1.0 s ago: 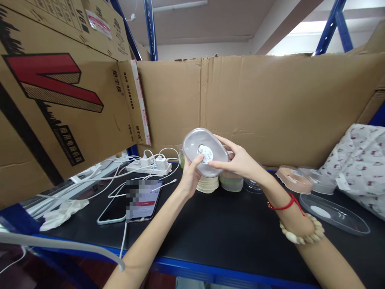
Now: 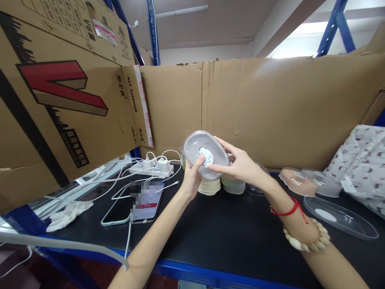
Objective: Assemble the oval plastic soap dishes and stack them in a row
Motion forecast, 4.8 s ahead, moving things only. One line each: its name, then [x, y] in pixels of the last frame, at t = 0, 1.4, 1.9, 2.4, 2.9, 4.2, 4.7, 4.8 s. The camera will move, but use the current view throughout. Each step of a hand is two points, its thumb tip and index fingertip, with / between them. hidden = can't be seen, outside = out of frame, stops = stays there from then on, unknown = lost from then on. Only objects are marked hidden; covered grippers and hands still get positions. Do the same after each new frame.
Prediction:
assembled grey soap dish with clear lid: [206, 155] [328, 175] stops
clear oval lid with sticker: [340, 217] [340, 217] [340, 217] [340, 217] [340, 217] [288, 200] [236, 210] [231, 217]
lavender slotted soap dish shell: hidden [234, 158] [234, 158] [246, 149] [219, 167] hidden [232, 202] [228, 209]
cream soap dish tray: hidden [211, 167] [205, 167] [202, 156] [222, 166] hidden hidden hidden
left hand: [207, 156]/[199, 148] [212, 170]/[207, 166] [197, 170]/[198, 172] [200, 160]/[195, 156] [221, 172]/[214, 165] unknown

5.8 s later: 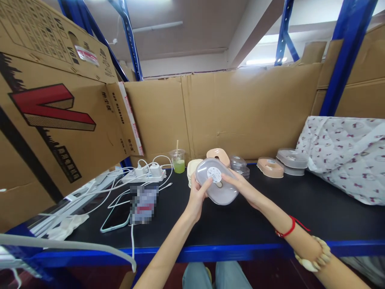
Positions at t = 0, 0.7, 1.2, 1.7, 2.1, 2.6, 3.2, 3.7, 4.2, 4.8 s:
clear oval lid with sticker: [217, 179] [211, 192] [209, 190] [217, 204] [220, 205] [272, 150] [270, 156] stops
lavender slotted soap dish shell: [217, 182] [211, 196] [209, 195] [218, 210] [220, 211] [272, 153] [270, 160] stops
cream soap dish tray: hidden [211, 197] [210, 195] [217, 209] [220, 211] hidden hidden hidden hidden hidden
pink slotted soap dish shell: [218, 157] [218, 157] [218, 157] [218, 157] [218, 157] [218, 157] [218, 157] [216, 159] [222, 149] [206, 164]
left hand: [214, 178]/[204, 170] [205, 192]/[198, 191] [204, 196]/[195, 193] [214, 221]/[203, 189] [212, 222]/[208, 193] [207, 214]/[201, 191] [207, 213]/[200, 190] [192, 168]/[188, 161] [186, 168]/[188, 162] [205, 171]/[190, 162]
right hand: [219, 174]/[214, 167] [212, 207]/[207, 180] [216, 212]/[208, 179] [226, 227]/[211, 194] [228, 232]/[214, 198] [266, 158]/[274, 148] [243, 149]/[243, 143] [218, 174]/[215, 166] [224, 167]/[222, 158] [207, 187]/[205, 179]

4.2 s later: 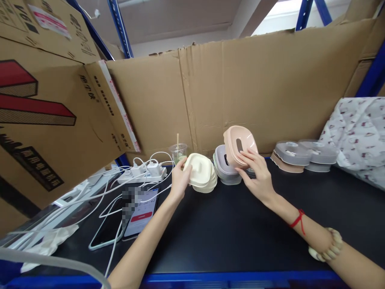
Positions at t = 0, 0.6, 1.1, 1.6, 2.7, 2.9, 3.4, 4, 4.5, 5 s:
pink slotted soap dish shell: [240, 146] [217, 168] [229, 192] hidden [212, 175] [213, 174] [216, 171] [225, 169] [273, 153] [225, 176]
cream soap dish tray: [198, 168] [201, 172] [228, 191] hidden hidden hidden hidden hidden hidden [220, 174]
clear oval lid with sticker: [251, 158] [251, 158] [251, 158] [249, 158] [213, 172] [213, 171] [214, 169] [220, 167] [270, 147] [224, 167]
left hand: [189, 168]/[191, 160] [214, 174]/[194, 161] [225, 182]/[221, 169] unknown
right hand: [237, 167]/[235, 156] [218, 196]/[214, 184] [238, 177]/[237, 157] [246, 162]/[247, 150] [227, 193]/[222, 176] [229, 182]/[230, 158] [230, 178]/[225, 161] [240, 172]/[231, 156] [278, 149]/[282, 146] [238, 166]/[227, 169]

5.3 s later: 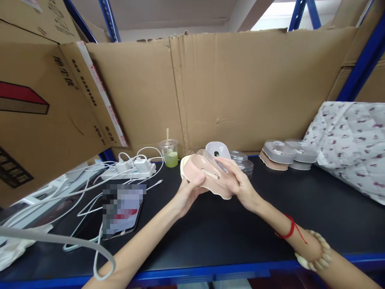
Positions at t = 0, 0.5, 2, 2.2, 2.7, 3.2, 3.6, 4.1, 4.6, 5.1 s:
pink slotted soap dish shell: [207, 176] [209, 179] [267, 144] [264, 155] [261, 164] stops
cream soap dish tray: [209, 175] [212, 178] [264, 144] hidden hidden hidden hidden hidden hidden hidden
clear oval lid with sticker: [211, 167] [218, 169] [262, 140] [259, 152] [260, 154] [261, 160] stops
lavender slotted soap dish shell: [218, 152] [218, 152] [218, 152] [218, 152] [218, 152] [221, 151] [205, 161] [210, 171] [221, 182] [221, 187]
cream soap dish tray: [194, 167] [194, 167] [194, 167] [194, 167] [190, 167] [191, 169] [192, 171] [201, 155] [218, 173] [221, 184]
left hand: [207, 174]/[202, 162] [208, 175]/[206, 166] [206, 170]/[199, 157] [207, 172]/[201, 164] [190, 168]/[183, 161] unknown
right hand: [223, 177]/[215, 159] [225, 180]/[220, 158] [250, 151]/[267, 136] [248, 158]/[263, 145] [233, 161]/[233, 151] [223, 168]/[216, 161] [213, 181]/[206, 174] [213, 184]/[217, 163] [227, 165]/[227, 154] [226, 164]/[222, 160]

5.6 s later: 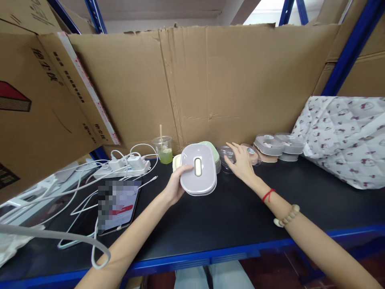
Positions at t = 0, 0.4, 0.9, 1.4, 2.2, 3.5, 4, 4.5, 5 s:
pink slotted soap dish shell: [249, 156] [249, 156] [249, 156] [249, 156] [244, 153] [244, 154] [242, 153] [248, 154] [248, 155]
clear oval lid with sticker: [227, 154] [227, 155] [212, 143] [192, 160] [198, 162] stops
left hand: [194, 167]/[196, 165] [187, 163]/[191, 163] [192, 155]/[199, 155] [191, 162]/[193, 159] [193, 166]/[197, 159] [195, 166]/[199, 159] stops
right hand: [225, 155]/[224, 145] [223, 158]/[225, 154] [222, 157]/[224, 146] [228, 152]/[227, 142] [240, 153]/[239, 150] [243, 154]/[242, 148] [240, 159]/[239, 153] [242, 158]/[243, 149] [243, 154]/[245, 150]

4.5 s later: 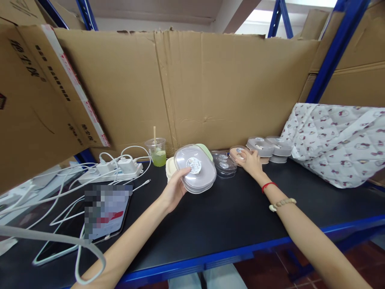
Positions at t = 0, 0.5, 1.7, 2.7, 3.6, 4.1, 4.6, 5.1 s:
lavender slotted soap dish shell: [196, 169] [195, 169] [196, 170] [201, 174] [193, 165] [234, 138] [239, 145] [244, 150]
clear oval lid with sticker: [195, 166] [195, 166] [199, 172] [206, 170] [193, 163] [234, 135] [240, 141] [244, 146]
left hand: [191, 169]/[195, 164] [191, 169]/[194, 164] [178, 165]/[195, 160] [185, 166]/[201, 160] [190, 165]/[189, 159] [188, 161]/[184, 154] [188, 164]/[188, 160] [184, 168]/[182, 160]
right hand: [235, 160]/[237, 152] [237, 156]/[238, 153] [195, 188]/[203, 152] [200, 178]/[202, 155] [204, 173]/[204, 154] [243, 141]/[241, 140] unknown

